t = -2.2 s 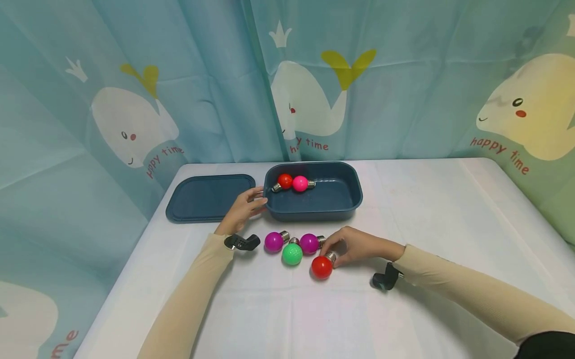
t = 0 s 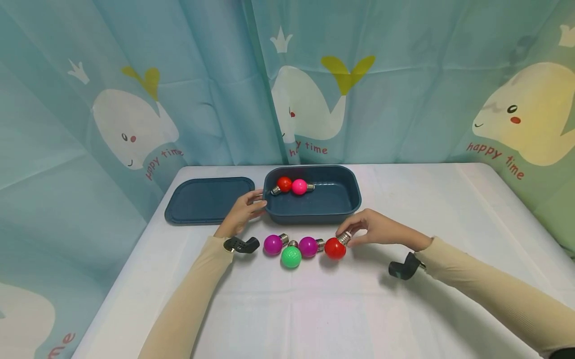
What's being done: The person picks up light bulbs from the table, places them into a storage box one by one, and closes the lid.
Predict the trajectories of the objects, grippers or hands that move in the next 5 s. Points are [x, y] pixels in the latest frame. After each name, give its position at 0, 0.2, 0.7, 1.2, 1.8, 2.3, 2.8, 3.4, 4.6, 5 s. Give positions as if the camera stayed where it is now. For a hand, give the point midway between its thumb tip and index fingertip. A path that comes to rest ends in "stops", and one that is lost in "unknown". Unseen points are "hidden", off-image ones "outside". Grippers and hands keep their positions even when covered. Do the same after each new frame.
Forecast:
red light bulb: [336, 247] [337, 242] [340, 225] [345, 208] [339, 191] [326, 182] [312, 180] [299, 181] [287, 186] [285, 191]
right hand: [342, 243] [343, 238] [348, 221] [354, 203] [347, 186] [335, 177] [320, 175] [306, 175] [292, 181] [289, 185]

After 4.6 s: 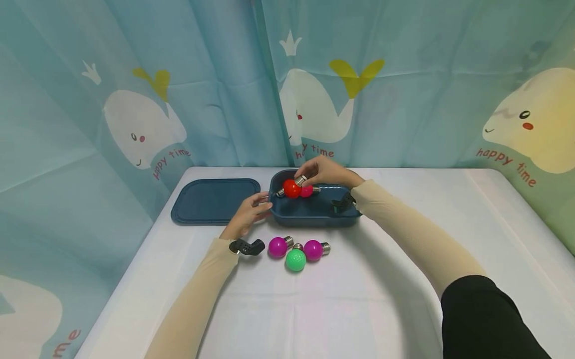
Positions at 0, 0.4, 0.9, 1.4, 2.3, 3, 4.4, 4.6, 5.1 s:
red light bulb: [293, 188] [291, 193] [288, 199] [287, 203] [284, 206] stops
right hand: [298, 183] [295, 187] [291, 193] [289, 197] [287, 201] [287, 206] [288, 188] [289, 185] [294, 187]

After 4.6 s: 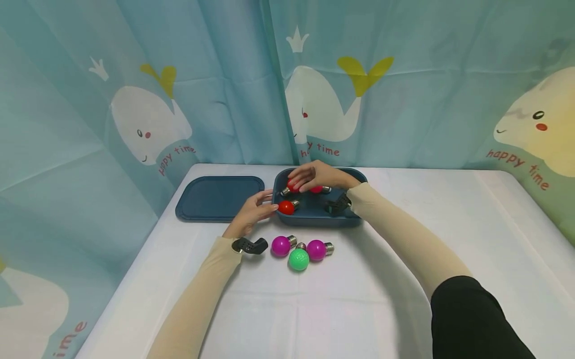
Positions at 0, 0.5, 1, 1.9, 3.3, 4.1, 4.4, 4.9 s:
right hand: [294, 184] [299, 186] [302, 192] [313, 209] [326, 234] [326, 243] stops

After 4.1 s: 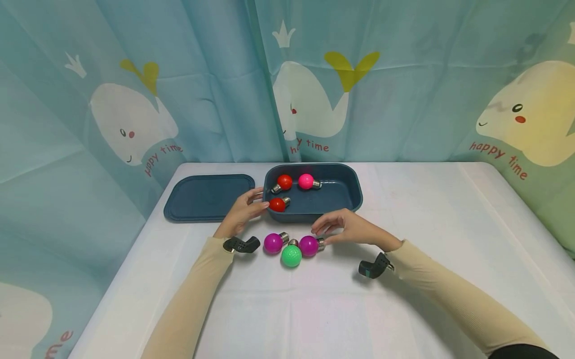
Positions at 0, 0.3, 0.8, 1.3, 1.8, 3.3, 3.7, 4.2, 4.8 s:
purple light bulb: [309, 245] [309, 245] [311, 248] [315, 255] [315, 256] [315, 252] [316, 250] [320, 247] [331, 240]
right hand: [317, 239] [318, 239] [318, 241] [318, 245] [320, 251] [322, 248] [323, 246] [328, 243] [338, 237]

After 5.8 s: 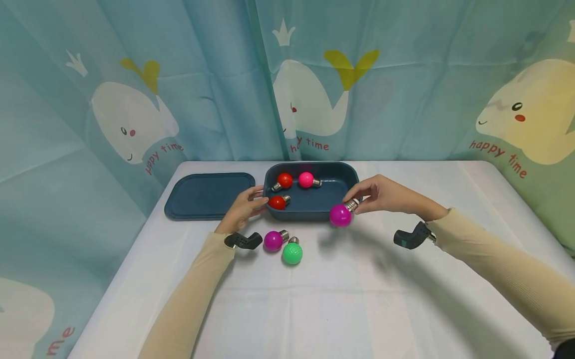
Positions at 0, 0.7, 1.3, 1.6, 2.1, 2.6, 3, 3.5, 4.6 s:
purple light bulb: [341, 214] [330, 188] [310, 171] [304, 173] [301, 175] [302, 178] [307, 181] [308, 185] [302, 193]
right hand: [350, 210] [337, 182] [316, 164] [310, 166] [307, 170] [308, 173] [312, 176] [313, 179] [308, 187]

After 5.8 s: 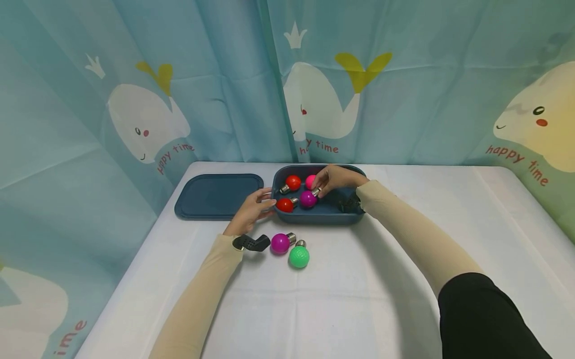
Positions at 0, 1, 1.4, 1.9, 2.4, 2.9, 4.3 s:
right hand: [316, 194] [312, 199] [313, 199] [314, 199] [315, 199] [318, 197] [327, 190]

